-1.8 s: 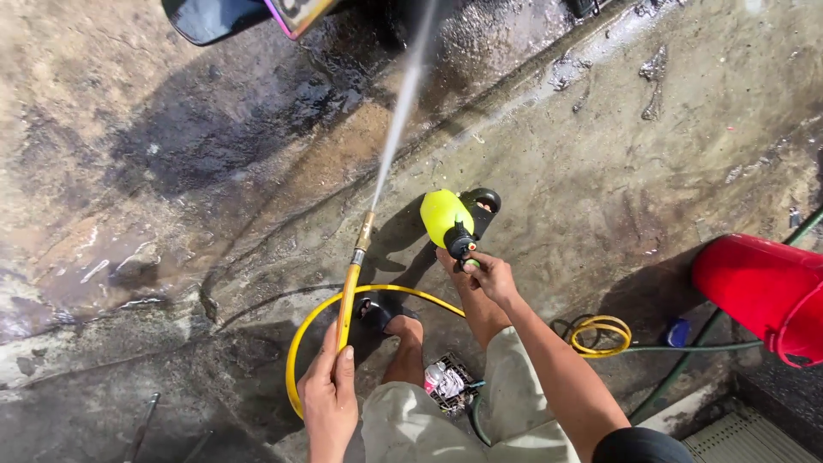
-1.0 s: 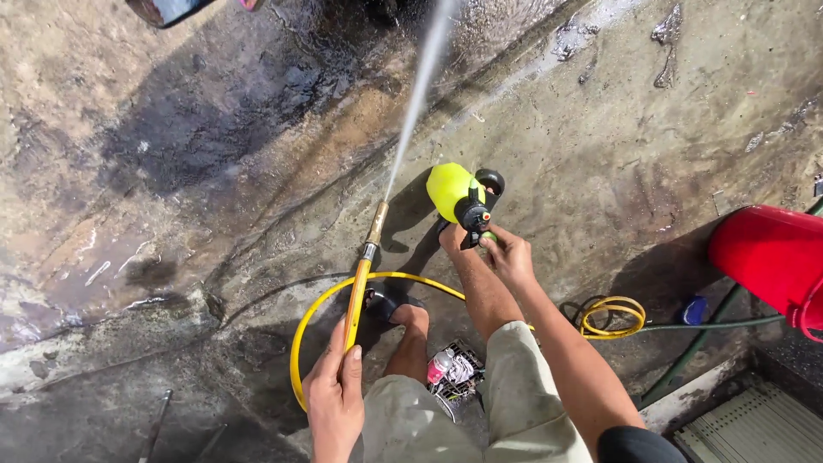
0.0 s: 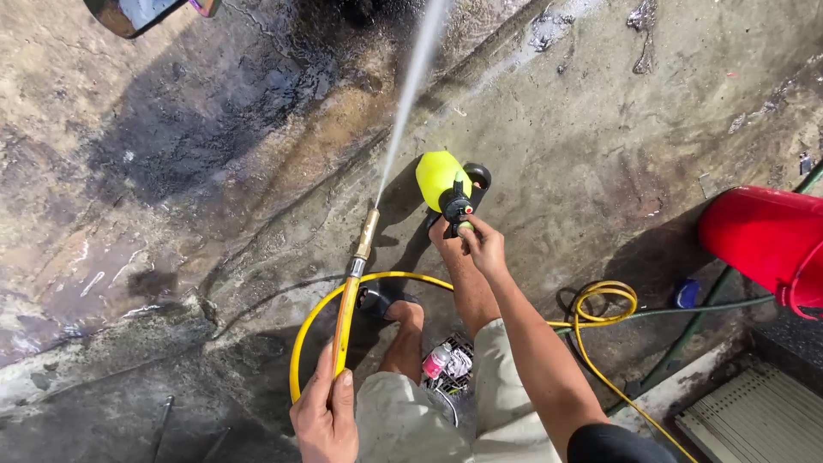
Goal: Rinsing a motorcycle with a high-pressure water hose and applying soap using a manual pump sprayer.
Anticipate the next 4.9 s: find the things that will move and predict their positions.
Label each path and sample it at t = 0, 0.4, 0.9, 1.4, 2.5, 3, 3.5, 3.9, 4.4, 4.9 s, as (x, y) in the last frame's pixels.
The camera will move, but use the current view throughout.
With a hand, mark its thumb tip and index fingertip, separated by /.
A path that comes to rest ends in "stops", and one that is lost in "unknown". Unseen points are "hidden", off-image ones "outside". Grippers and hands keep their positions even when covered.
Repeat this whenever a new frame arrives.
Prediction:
yellow hose with brass nozzle: (350, 291) (345, 291) (288, 302) (218, 301) outside outside outside outside outside outside
neon yellow pump sprayer: (445, 185) (447, 187) (500, 37) outside outside (313, 35) (246, 90) (114, 188) outside outside
left hand: (347, 381)/(329, 351) (341, 376)/(324, 348) (296, 410)/(270, 368) (245, 393)/(217, 364) outside outside outside outside outside outside
right hand: (469, 235)/(468, 227) (447, 214)/(450, 210) (567, 2)/(549, 47) outside/(552, 16) outside (425, 37)/(410, 53) (294, 104)/(275, 128) (141, 261)/(106, 278) outside unknown

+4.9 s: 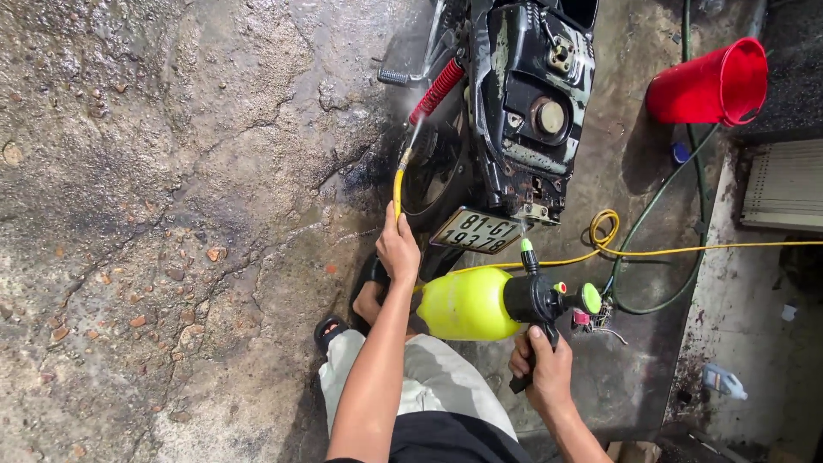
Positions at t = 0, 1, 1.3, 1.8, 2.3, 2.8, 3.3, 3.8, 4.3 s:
yellow hose with brass nozzle: (399, 179) (421, 108) (422, 142) (421, 139) (434, 138) (428, 142) (442, 132) (296, 198) (35, 178)
neon yellow pump sprayer: (484, 302) (466, 266) (458, 257) (454, 251) (452, 239) (449, 239) (451, 239) (404, 195) (399, 134)
left hand: (401, 217)/(391, 204) (416, 156)/(408, 141) (419, 181)/(411, 166) (426, 181)/(416, 167) (432, 179)/(424, 165) (431, 180)/(421, 166) (439, 173)/(430, 158) (307, 224)/(297, 219) (43, 216)/(40, 205)
right hand: (532, 330)/(535, 346) (503, 277)/(497, 279) (497, 271)/(491, 273) (486, 266)/(482, 269) (486, 251)/(482, 255) (488, 248)/(484, 251) (488, 251)/(484, 252) (428, 187)/(431, 202) (425, 133)/(422, 145)

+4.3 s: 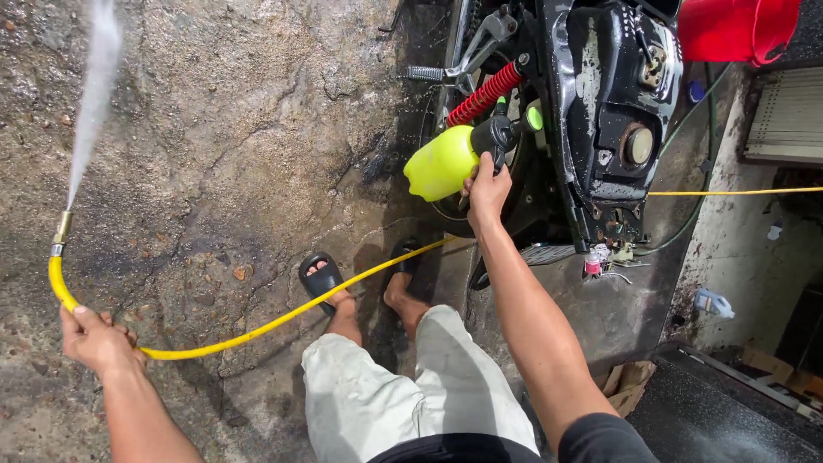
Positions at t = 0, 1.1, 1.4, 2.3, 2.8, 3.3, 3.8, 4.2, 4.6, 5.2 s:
yellow hose with brass nozzle: (55, 270) (50, 31) outside outside outside outside outside outside outside outside
neon yellow pump sprayer: (454, 158) (437, 123) (413, 118) (413, 128) (438, 112) (392, 153) (421, 115) (426, 96) (435, 95) (423, 139)
left hand: (81, 311)/(70, 296) (47, 80)/(33, 73) outside outside outside outside outside outside outside outside
right hand: (486, 156)/(480, 168) (463, 142)/(444, 154) (444, 133)/(430, 144) (442, 134)/(429, 148) (462, 125)/(449, 139) (423, 149)/(415, 162) (453, 125)/(443, 134) (464, 108)/(454, 116) (468, 110)/(456, 120) (449, 143)/(441, 155)

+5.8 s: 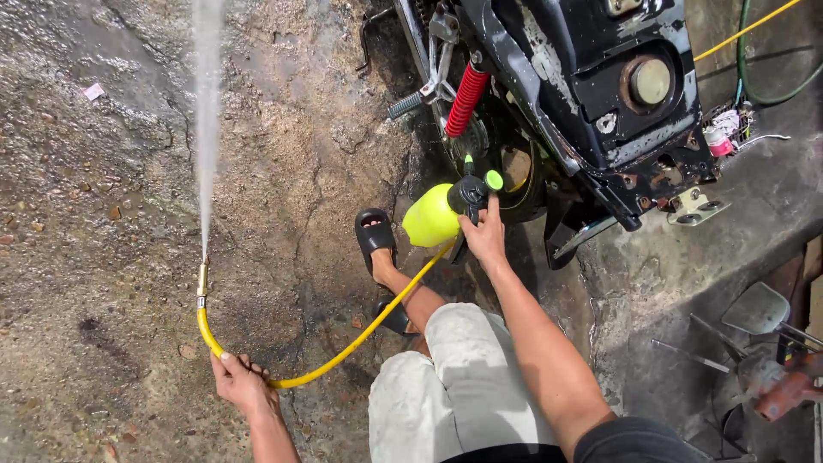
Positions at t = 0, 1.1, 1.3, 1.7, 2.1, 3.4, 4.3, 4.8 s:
yellow hose with brass nozzle: (203, 318) (457, 380) (523, 399) (702, 390) (786, 175) outside outside outside
neon yellow pump sprayer: (441, 212) (636, 314) (709, 305) (801, 248) (697, 120) outside outside outside
left hand: (223, 358)/(212, 346) (484, 428)/(463, 409) (563, 437)/(531, 415) (735, 437)/(681, 408) outside/(762, 215) outside outside outside
right hand: (461, 218)/(484, 186) (680, 314)/(682, 272) (743, 308)/(755, 260) (819, 228)/(810, 180) (695, 102)/(682, 64) outside outside outside

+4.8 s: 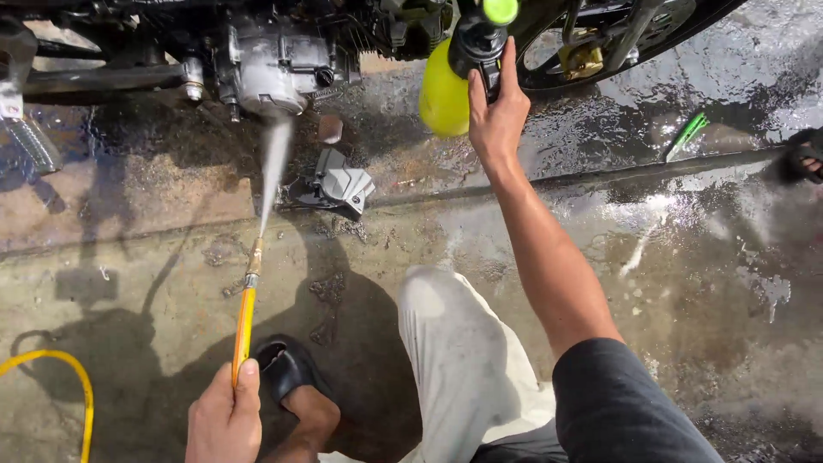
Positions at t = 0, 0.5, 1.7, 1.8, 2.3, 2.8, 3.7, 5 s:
yellow hose with brass nozzle: (247, 302) (334, 295) (370, 285) (373, 286) (376, 288) (371, 290) (372, 289) (376, 286)
neon yellow pump sprayer: (454, 81) (443, 94) (456, 111) (456, 134) (441, 135) (450, 144) (471, 133) (447, 95)
left hand: (249, 364)/(241, 398) (329, 357)/(317, 395) (371, 337)/(360, 360) (371, 337)/(360, 360) (375, 338)/(363, 361) (370, 338)/(358, 363) (370, 336)/(359, 360) (373, 331)/(362, 357)
right hand: (476, 69)/(516, 36) (455, 67)/(481, 29) (473, 89)/(504, 53) (474, 107)/(501, 72) (452, 117)/(477, 83) (459, 126)/(483, 90) (475, 109)/(492, 66) (465, 69)/(502, 26)

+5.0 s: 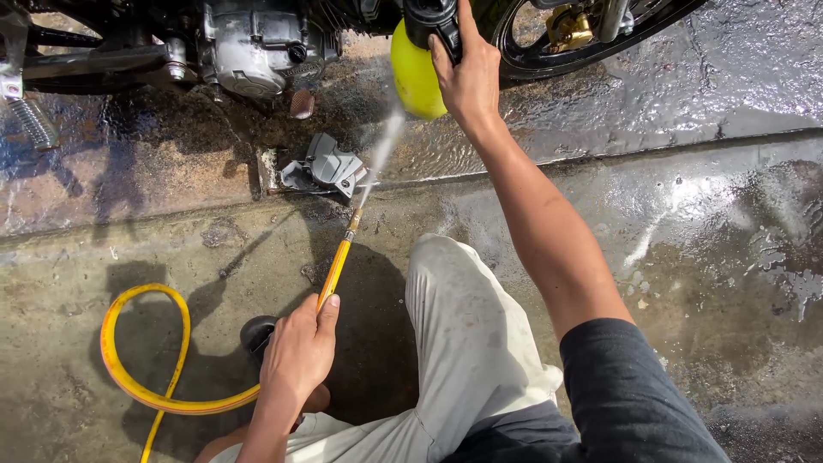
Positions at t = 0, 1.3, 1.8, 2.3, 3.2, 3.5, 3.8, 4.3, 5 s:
yellow hose with brass nozzle: (341, 255) (332, 258) (320, 263) (322, 272) (319, 273) (323, 271) (339, 268) (341, 262) (323, 248)
neon yellow pump sprayer: (418, 64) hidden hidden (690, 82) (579, 128) (563, 134) (524, 137) (435, 72) (435, 93)
left hand: (334, 298)/(326, 326) (321, 302)/(309, 332) (314, 306)/(303, 331) (317, 314)/(303, 342) (313, 321)/(301, 343) (317, 321)/(308, 340) (332, 314)/(323, 347) (339, 312)/(329, 341) (326, 303)/(317, 330)

